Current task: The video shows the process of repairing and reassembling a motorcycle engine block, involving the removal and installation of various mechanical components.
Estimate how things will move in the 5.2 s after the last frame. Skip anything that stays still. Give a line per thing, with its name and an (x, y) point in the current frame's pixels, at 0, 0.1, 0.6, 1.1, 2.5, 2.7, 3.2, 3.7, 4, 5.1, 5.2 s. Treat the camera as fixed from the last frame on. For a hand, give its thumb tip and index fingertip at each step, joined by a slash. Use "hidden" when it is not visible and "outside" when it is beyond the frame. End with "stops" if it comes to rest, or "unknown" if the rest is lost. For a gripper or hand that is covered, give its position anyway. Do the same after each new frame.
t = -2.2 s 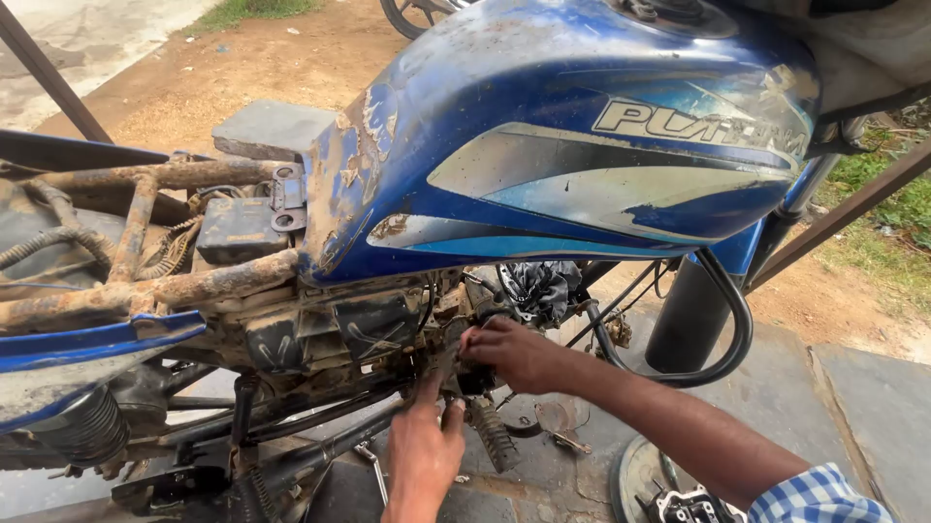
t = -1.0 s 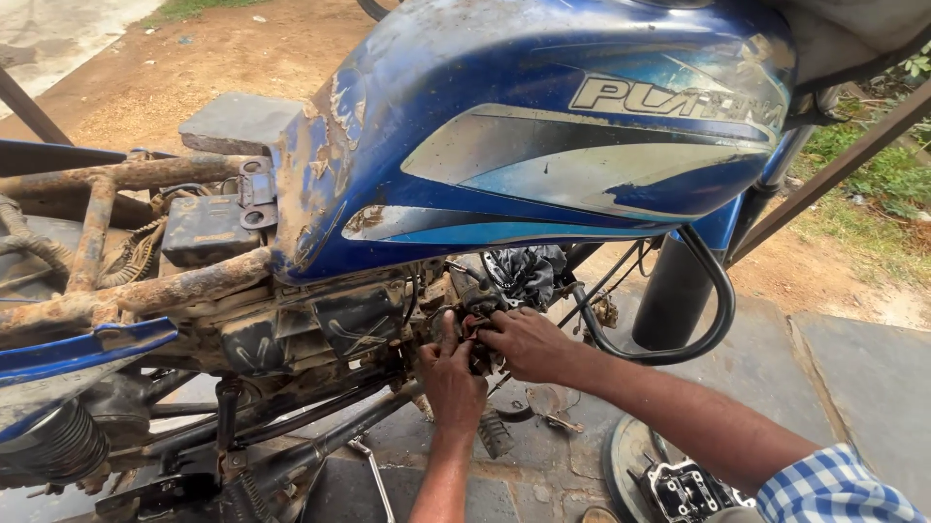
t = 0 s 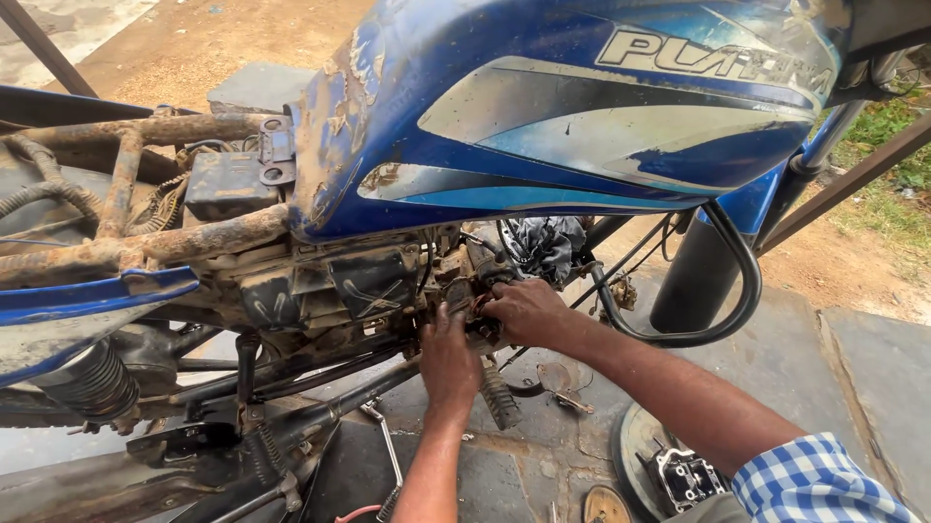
dirty grey-brown rag: (477, 320) (499, 306) (482, 317) (530, 332) (458, 327) (499, 332) (487, 355) (483, 349) (491, 369) (509, 322) (529, 320)
left hand: (459, 348)/(459, 315) (459, 340)/(454, 318) (482, 340)/(477, 332) (467, 334)/(465, 339) (450, 342)/(445, 350) (466, 339)/(451, 341) (480, 404)/(473, 406) (477, 400)/(472, 400) (453, 341)/(447, 348) (458, 314)/(453, 322) (491, 314)/(481, 317)
right hand: (494, 327)/(485, 313) (524, 309)/(535, 301) (492, 344)/(472, 303) (531, 351)/(534, 335) (473, 312)/(480, 299) (541, 342)/(543, 334) (496, 334)/(508, 323) (510, 329)/(510, 320) (517, 400)/(521, 390) (557, 323)/(550, 313) (586, 318)/(580, 305)

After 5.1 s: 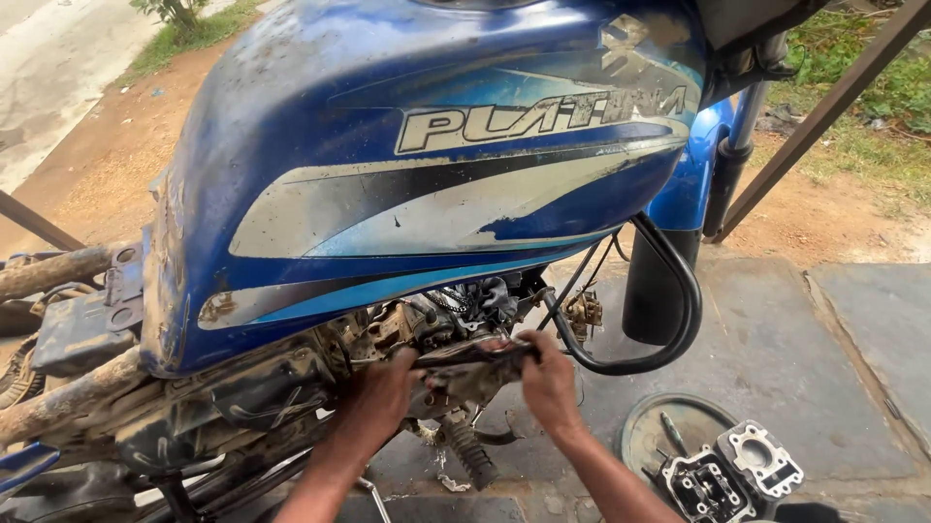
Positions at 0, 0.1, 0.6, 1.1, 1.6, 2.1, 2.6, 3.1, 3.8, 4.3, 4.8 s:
dirty grey-brown rag: (468, 368) (486, 364) (473, 394) (461, 423) (462, 419) (456, 403) (436, 435) (485, 371) (438, 404) (469, 396) (481, 390)
left hand: (412, 371)/(410, 380) (443, 366)/(436, 370) (445, 359)/(439, 366) (451, 380)/(437, 383) (457, 366)/(444, 376) (441, 362)/(433, 367) (379, 454)/(369, 464) (439, 397)/(439, 411) (386, 385)/(371, 402) (426, 359)/(410, 373) (429, 423)/(439, 435)
right hand: (519, 357)/(511, 347) (546, 349)/(538, 335) (478, 413)/(485, 390) (448, 464)/(456, 434) (435, 460)/(442, 440) (448, 446)/(454, 436) (486, 430)/(496, 420) (534, 331)/(537, 337) (492, 413)/(492, 403) (488, 395)/(503, 394) (485, 349)/(482, 360)

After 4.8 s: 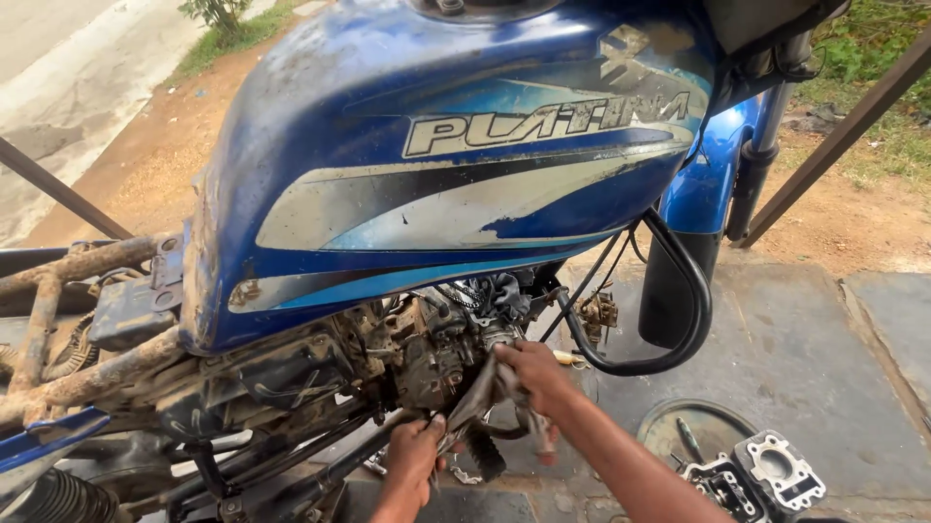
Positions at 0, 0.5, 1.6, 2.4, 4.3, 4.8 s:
dirty grey-brown rag: (492, 389) (476, 416) (466, 359) (445, 367) (480, 345) (486, 338)
left hand: (440, 420)/(450, 433) (479, 413)/(489, 417) (577, 514)/(559, 492) (568, 521)/(548, 492) unknown
right hand: (496, 350)/(493, 360) (460, 382)/(439, 357) (471, 385)/(437, 353) (476, 381)/(459, 371) (492, 376)/(477, 337) (495, 372)/(484, 335)

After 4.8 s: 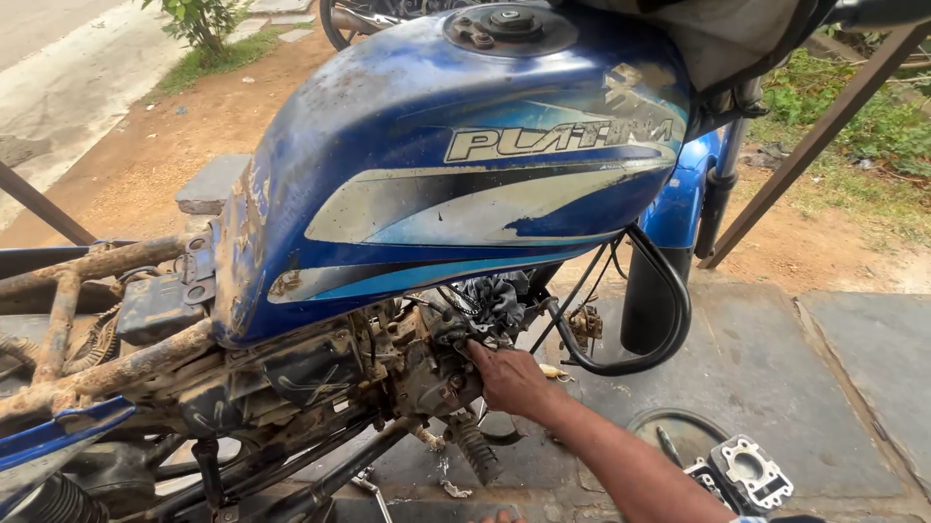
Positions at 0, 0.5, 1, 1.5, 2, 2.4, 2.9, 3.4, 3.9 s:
dirty grey-brown rag: (477, 343) (491, 363) (485, 352) (480, 352) (487, 356) (484, 339) (493, 336) (487, 352) (498, 446)
right hand: (486, 375)/(475, 340) (500, 391)/(492, 365) (474, 383)/(479, 346) (487, 370)/(473, 345) (484, 376)/(479, 347) (491, 371)/(504, 355) (496, 365)/(509, 354) (493, 375)/(500, 355) (503, 463)/(502, 448)

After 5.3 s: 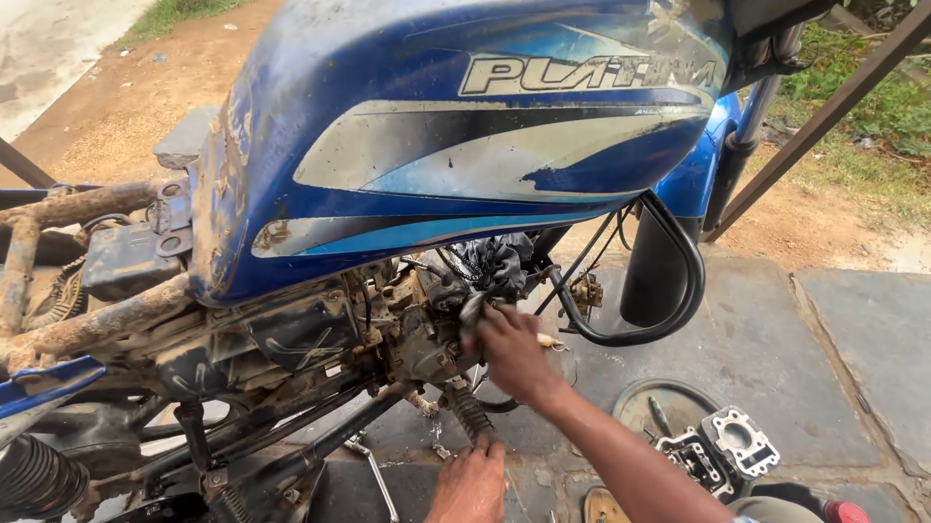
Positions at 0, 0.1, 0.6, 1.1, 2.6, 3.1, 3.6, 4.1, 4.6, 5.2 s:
dirty grey-brown rag: (474, 317) (476, 321) (490, 324) (517, 342) (471, 399) (496, 355) (488, 368) (417, 390) (410, 352) (413, 367)
left hand: (500, 490)/(492, 445) (500, 492)/(492, 447) (499, 489)/(495, 465) (496, 498)/(489, 469) (460, 495)/(459, 497) (468, 510)/(467, 492) outside/(443, 496) outside/(439, 510) outside/(453, 515) outside/(462, 515)
right hand: (496, 336)/(489, 333) (486, 337)/(483, 328) (492, 339)/(491, 322) (523, 334)/(523, 335) (472, 394)/(465, 378) (489, 351)/(489, 344) (486, 371)/(489, 365) (428, 415)/(419, 400) (429, 391)/(407, 358) (418, 408)/(400, 395)

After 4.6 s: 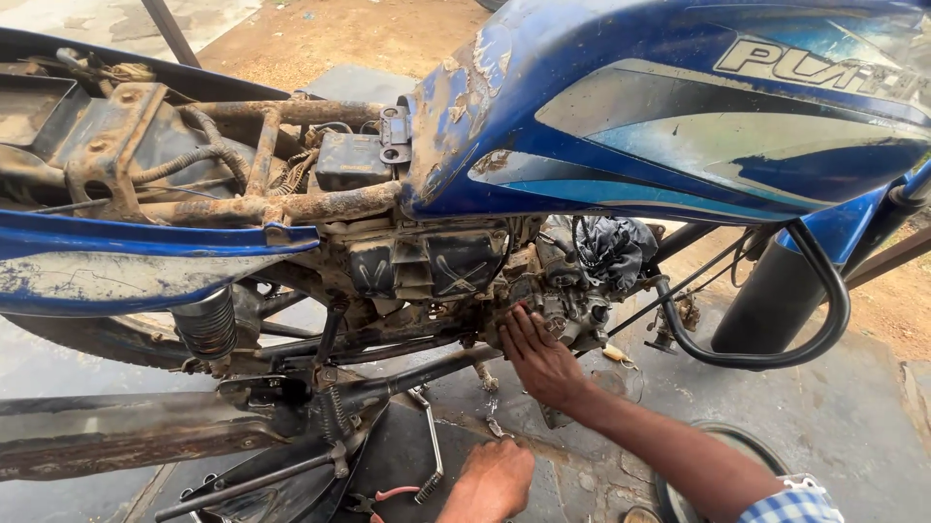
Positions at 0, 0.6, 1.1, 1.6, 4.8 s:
dirty grey-brown rag: (506, 320) (506, 334) (507, 325) (511, 299) hidden
dark grey plastic side panel: (298, 479) (298, 479) (298, 479) (298, 479) (339, 496)
left hand: (510, 487)/(512, 478) (519, 490)/(522, 480) (521, 489)/(524, 479) (505, 479)/(511, 475) (289, 486)/(294, 467)
right hand: (514, 360)/(503, 324) (501, 373)/(488, 356) (511, 363)/(504, 342) (505, 336)/(500, 304) unknown

